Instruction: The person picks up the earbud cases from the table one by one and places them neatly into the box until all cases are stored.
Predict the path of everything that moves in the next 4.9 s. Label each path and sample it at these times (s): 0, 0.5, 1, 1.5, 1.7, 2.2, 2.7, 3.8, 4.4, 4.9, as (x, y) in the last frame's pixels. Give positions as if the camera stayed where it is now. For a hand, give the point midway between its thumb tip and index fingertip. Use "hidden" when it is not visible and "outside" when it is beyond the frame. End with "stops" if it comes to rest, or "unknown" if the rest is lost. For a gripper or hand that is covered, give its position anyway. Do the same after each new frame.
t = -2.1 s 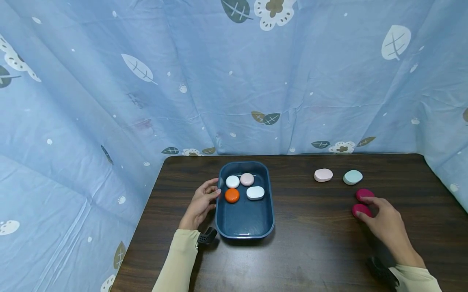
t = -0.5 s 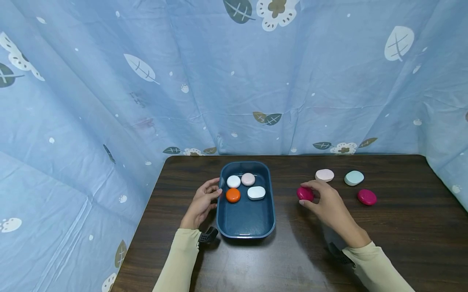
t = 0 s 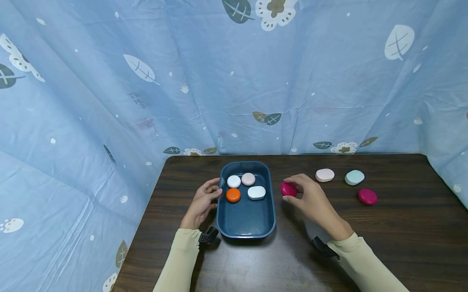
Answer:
magenta round earbud case: (289, 189) (272, 189) (258, 192) (248, 194) (245, 196) (237, 200) (235, 205) (234, 210) stops
right hand: (285, 191) (268, 191) (252, 195) (240, 198) (237, 200) (230, 205) (227, 207) (296, 186) (344, 192) (366, 194)

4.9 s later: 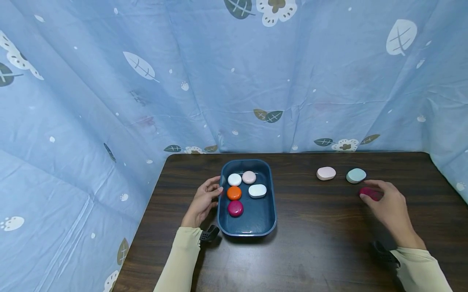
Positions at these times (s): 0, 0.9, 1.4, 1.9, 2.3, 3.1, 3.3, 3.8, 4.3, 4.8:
magenta round earbud case: (369, 194) (368, 194) (361, 194) (335, 189) (315, 188) (283, 186) (275, 186) (260, 191) (254, 194) (250, 200)
right hand: (367, 191) (370, 196) (363, 196) (334, 191) (312, 190) (279, 188) (271, 188) (255, 194) (248, 198) (245, 204)

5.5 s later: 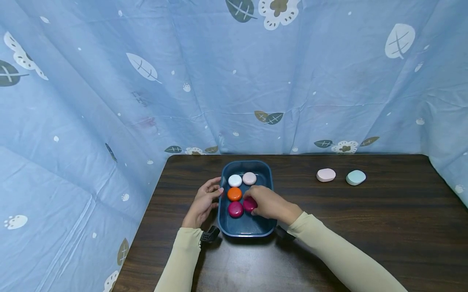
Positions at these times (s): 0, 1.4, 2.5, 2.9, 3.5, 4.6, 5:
pale pink oval earbud case: (326, 175) (326, 175) (326, 174) (324, 176) (317, 180) (261, 196) (246, 205)
right hand: (246, 208) (329, 177) (327, 177) (326, 179) (315, 180) (258, 200) (242, 210)

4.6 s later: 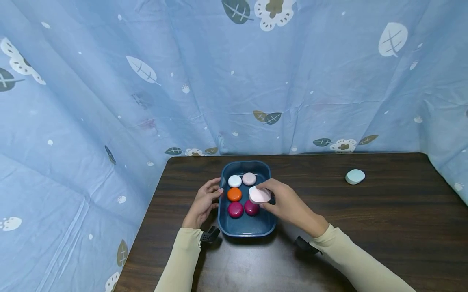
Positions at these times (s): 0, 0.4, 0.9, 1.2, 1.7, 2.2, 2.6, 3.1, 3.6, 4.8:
pale pink oval earbud case: (260, 195) (245, 204) (237, 214) (236, 218) (236, 226) stops
right hand: (258, 199) (242, 209) (234, 219) (233, 222) (233, 227) (256, 212) (291, 193) (327, 183) (351, 177) (359, 176)

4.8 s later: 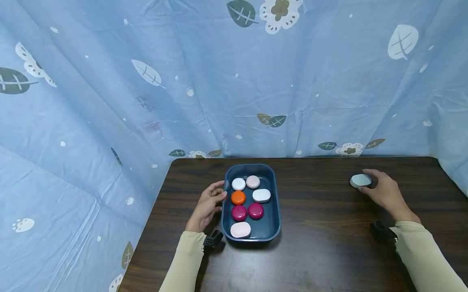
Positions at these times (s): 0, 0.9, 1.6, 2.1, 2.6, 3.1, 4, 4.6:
mint green oval earbud case: (361, 181) (354, 186) (321, 187) (297, 192) (277, 201) (265, 211) (261, 221) (264, 224)
right hand: (366, 181) (356, 188) (321, 189) (297, 194) (276, 205) (263, 214) (258, 224) (258, 224)

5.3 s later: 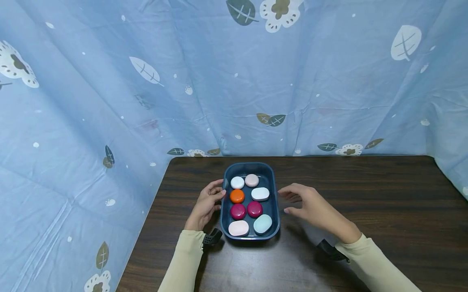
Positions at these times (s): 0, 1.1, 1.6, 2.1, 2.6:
right hand: (282, 204) (333, 199) (346, 198) (352, 196) (357, 194)

